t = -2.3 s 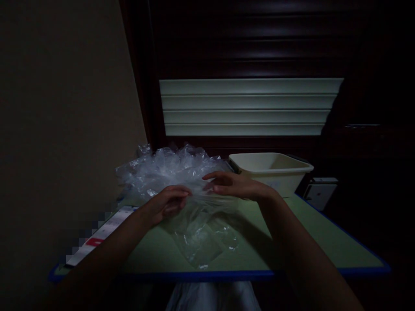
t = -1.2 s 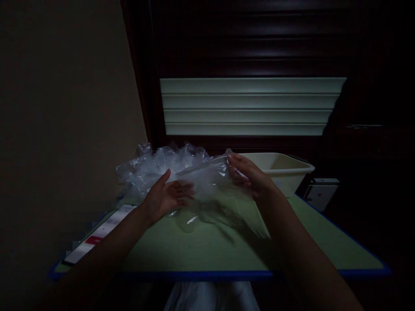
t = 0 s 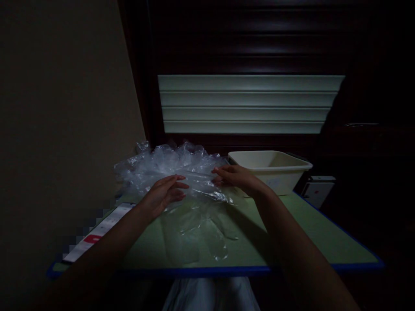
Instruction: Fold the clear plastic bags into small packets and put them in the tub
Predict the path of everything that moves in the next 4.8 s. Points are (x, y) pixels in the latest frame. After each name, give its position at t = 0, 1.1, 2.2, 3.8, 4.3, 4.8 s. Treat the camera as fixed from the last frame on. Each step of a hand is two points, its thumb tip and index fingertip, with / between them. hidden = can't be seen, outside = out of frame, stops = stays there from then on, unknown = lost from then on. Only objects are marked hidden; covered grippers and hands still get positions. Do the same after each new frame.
clear plastic bag: (198, 219) (208, 212) (229, 233) (219, 211) (225, 216) (220, 217)
left hand: (179, 176)/(183, 179) (190, 182)/(189, 182) (194, 219)/(200, 218) unknown
right hand: (211, 172)/(209, 175) (216, 166)/(221, 174) (223, 197)/(223, 193) (226, 221)/(215, 226) unknown

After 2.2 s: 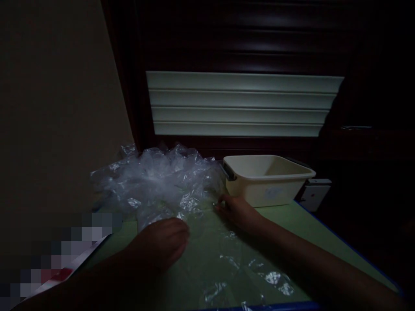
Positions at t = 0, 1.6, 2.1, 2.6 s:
clear plastic bag: (224, 255) (211, 232) (219, 237) (212, 238)
right hand: (217, 208)/(217, 203) (219, 248)/(206, 251) unknown

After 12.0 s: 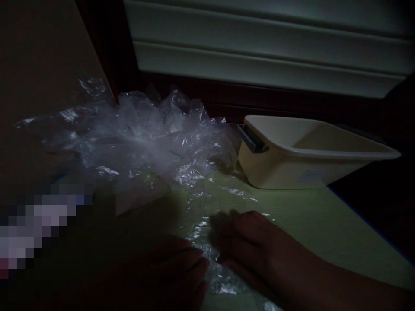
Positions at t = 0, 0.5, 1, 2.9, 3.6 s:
clear plastic bag: (217, 249) (216, 250) (217, 249) (239, 235) (233, 235)
left hand: (200, 285)/(210, 287) (194, 293)/(206, 284) (203, 299)/(202, 270) (228, 271)/(228, 274) (233, 297)/(230, 292)
right hand: (219, 254)/(216, 252) (218, 259)/(207, 245) (222, 244)/(215, 245) unknown

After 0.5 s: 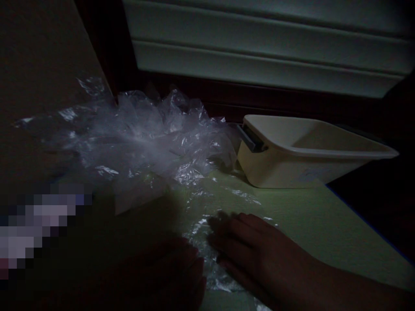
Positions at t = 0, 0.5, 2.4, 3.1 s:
clear plastic bag: (215, 249) (216, 247) (238, 234) (232, 234)
left hand: (193, 291)/(205, 282) (202, 296)/(201, 268) (227, 269)/(227, 272) (231, 294)/(229, 290)
right hand: (217, 257)/(207, 244) (221, 242)/(214, 244) unknown

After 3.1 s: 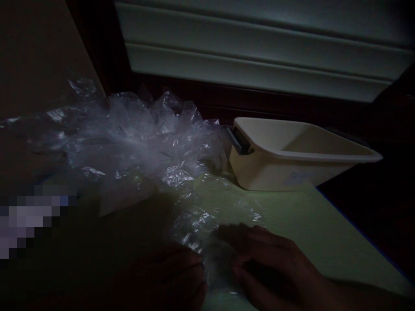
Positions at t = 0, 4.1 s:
right hand: (236, 268)/(226, 280) (235, 292)/(218, 261)

